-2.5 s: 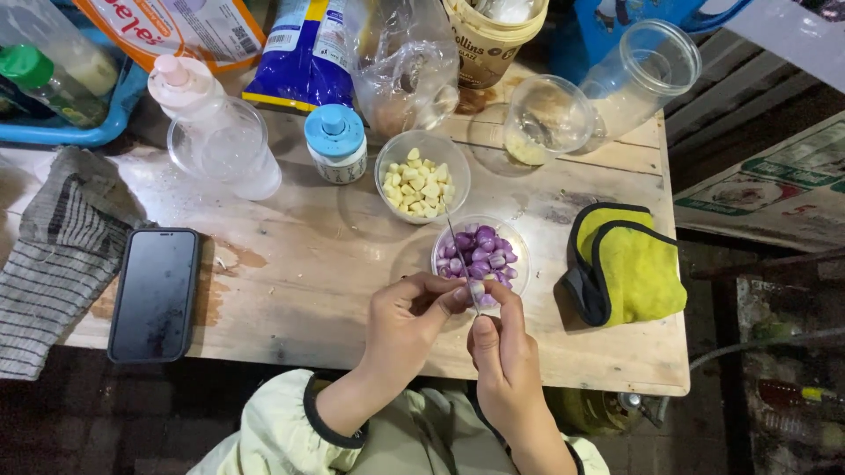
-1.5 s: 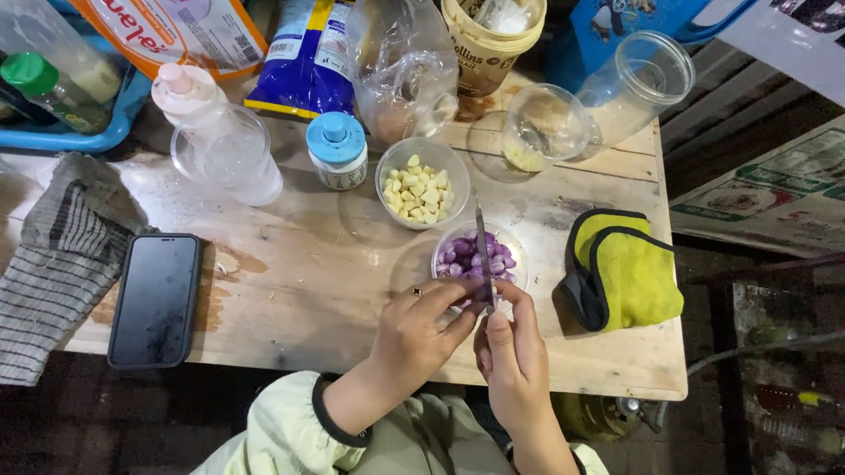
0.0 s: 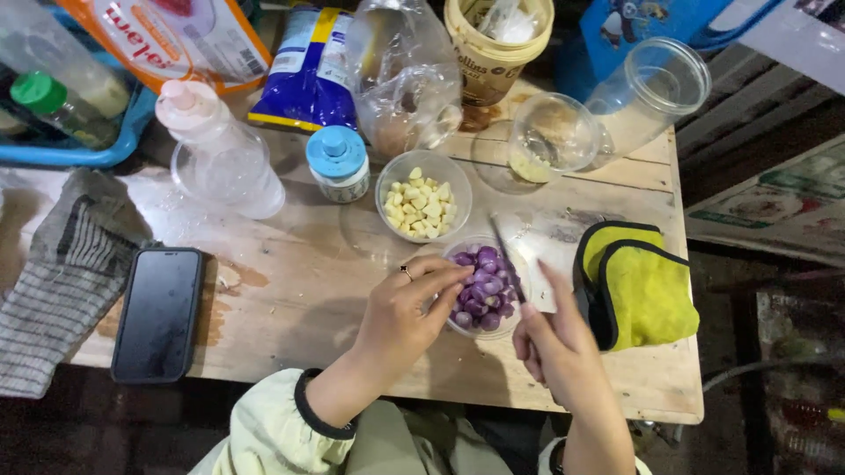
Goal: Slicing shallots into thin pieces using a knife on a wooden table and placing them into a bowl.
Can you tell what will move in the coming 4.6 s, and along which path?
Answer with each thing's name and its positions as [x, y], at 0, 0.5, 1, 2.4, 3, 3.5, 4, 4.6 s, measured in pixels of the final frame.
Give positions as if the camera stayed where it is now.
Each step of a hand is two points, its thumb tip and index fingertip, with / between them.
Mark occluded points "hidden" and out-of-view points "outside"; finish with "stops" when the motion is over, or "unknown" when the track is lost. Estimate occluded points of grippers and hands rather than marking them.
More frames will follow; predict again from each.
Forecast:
steel kitchen knife: [518, 288] [677, 292] [779, 294] [741, 312] [738, 309] [735, 306] [569, 308] [489, 318]
left hand: [460, 280]/[473, 270] [457, 261]/[465, 246] [464, 270]/[478, 249] [460, 255]/[479, 245] [415, 295]/[421, 308] [461, 290]/[451, 280] [487, 303]/[488, 276] [481, 311]/[482, 282]
right hand: [536, 309]/[540, 264] outside [818, 281]/[800, 287] [775, 293]/[768, 295] unknown

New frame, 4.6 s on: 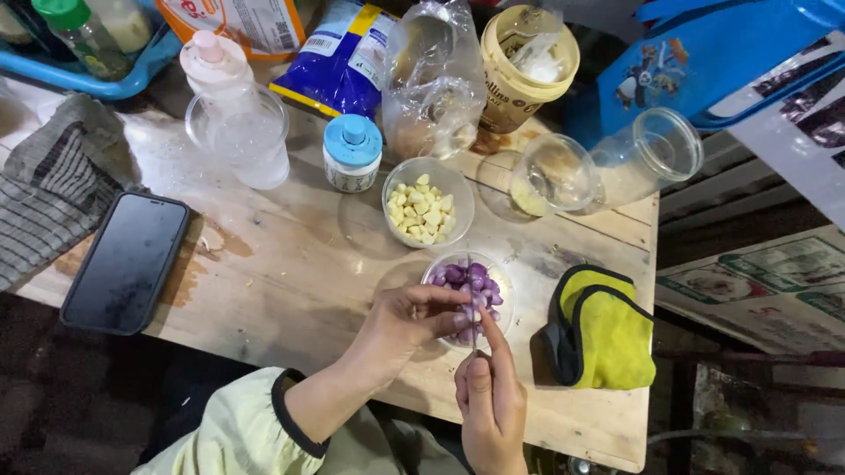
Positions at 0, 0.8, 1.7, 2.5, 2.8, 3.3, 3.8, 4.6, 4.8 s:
steel kitchen knife: [473, 332] [465, 320] [483, 302] [486, 309] [479, 305] [471, 304] [474, 312] [486, 311] [484, 321]
peeled purple shallot: [473, 313] [465, 313] [470, 319] [479, 330] [476, 326] [462, 324] [454, 315] hidden hidden
left hand: [468, 324]/[473, 297] [453, 321]/[457, 305] [456, 323]/[460, 308] [471, 336]/[474, 318] [465, 331]/[466, 316] [454, 329]/[451, 318] [458, 331]/[461, 302] [442, 320]/[443, 284] [444, 320]/[445, 290]
right hand: [478, 359]/[485, 309] [469, 346]/[476, 311] [482, 346]/[474, 313] [485, 355]/[486, 325] [479, 343]/[473, 319] [475, 332]/[457, 325] [484, 324]/[462, 324] [499, 320]/[496, 287] [488, 338]/[487, 296]

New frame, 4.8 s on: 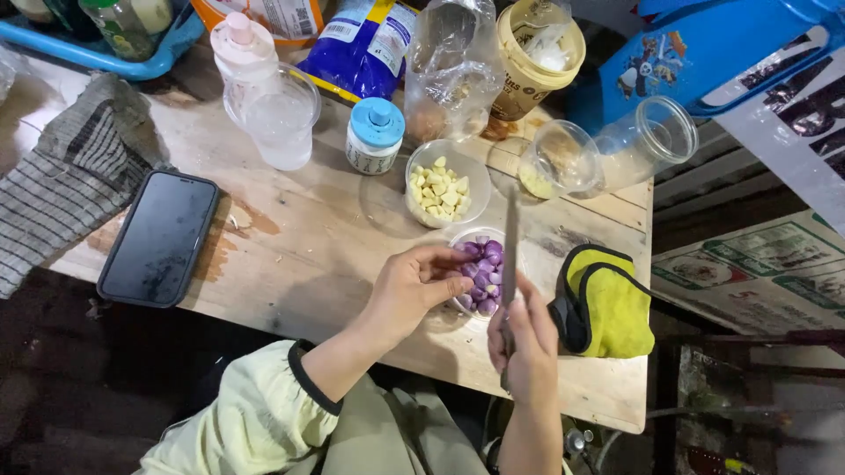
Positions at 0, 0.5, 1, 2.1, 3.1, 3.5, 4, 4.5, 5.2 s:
steel kitchen knife: [508, 286] [474, 282] [475, 271] [509, 276] [519, 287] [538, 288] [530, 285] [496, 290] [490, 278]
peeled purple shallot: [469, 270] [477, 277] [480, 285] [483, 274] hidden hidden hidden hidden hidden
peeled purple shallot: hidden hidden hidden hidden hidden hidden [494, 261] [496, 275] [488, 282]
left hand: [473, 285]/[471, 258] [472, 287]/[474, 263] [467, 292]/[475, 276] [475, 278]/[482, 264] [473, 282]/[474, 278] [457, 293]/[462, 301] [497, 272]/[491, 258] [498, 281]/[502, 268] [479, 289]/[483, 272]
right hand: [514, 300]/[509, 264] [487, 313]/[486, 274] [482, 305]/[493, 279] [532, 270]/[515, 328] [529, 290]/[521, 273] [546, 298]/[541, 272] [533, 306]/[529, 278] [500, 315]/[505, 274] [495, 305]/[494, 282]

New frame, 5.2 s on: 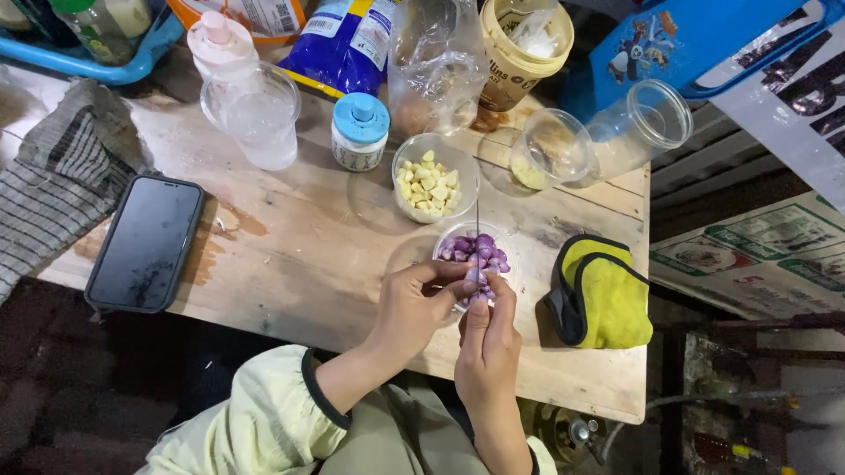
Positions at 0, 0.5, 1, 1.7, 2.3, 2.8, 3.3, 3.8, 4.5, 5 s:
steel kitchen knife: [478, 274] [476, 267] [481, 268] [488, 266] [511, 278] [474, 282] [477, 293] [485, 289] [500, 288] [497, 283]
peeled purple shallot: [477, 278] [474, 280] [474, 279] [461, 257] hidden hidden hidden hidden hidden hidden
peeled purple shallot: hidden hidden hidden hidden [461, 248] [478, 278] [481, 289] [487, 295] [476, 294] [477, 285]
left hand: [467, 287]/[471, 269] [467, 286]/[467, 266] [464, 284]/[466, 274] [464, 274]/[462, 251] [460, 256]/[455, 229] [474, 291]/[471, 249] [476, 302]/[461, 274] [479, 311]/[465, 271] [474, 306]/[461, 270] [484, 291]/[473, 251]
right hand: [483, 303]/[483, 278] [482, 298]/[480, 280] [486, 294]/[477, 283] [492, 286]/[479, 282] [521, 287]/[522, 263] [488, 311]/[487, 272] [489, 326]/[489, 281] [493, 313]/[492, 289] [509, 302]/[478, 305] [507, 290]/[485, 291]

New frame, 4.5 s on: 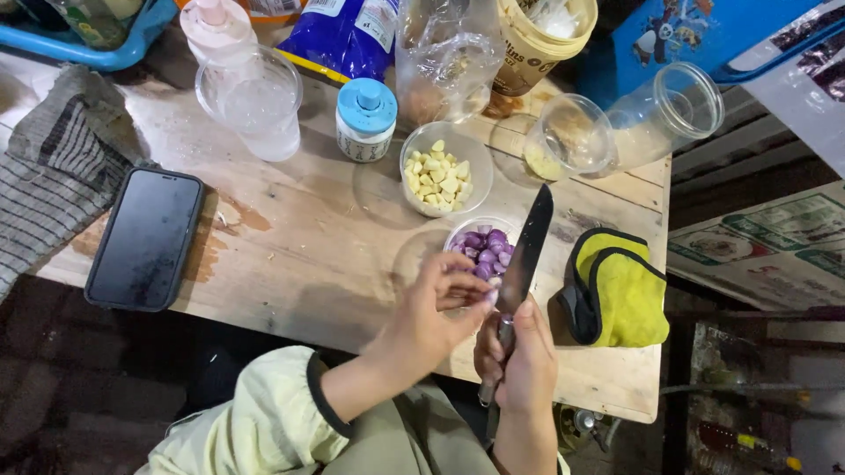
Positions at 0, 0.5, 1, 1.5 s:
steel kitchen knife: [515, 288] [513, 283] [527, 285] [563, 286]
left hand: [489, 308]/[475, 270] [499, 293]/[488, 249] [490, 258]/[488, 223] [453, 243]/[463, 254]
right hand: [525, 303]/[492, 304] [523, 291]/[500, 291] [538, 285]/[545, 249] [570, 300]/[569, 267]

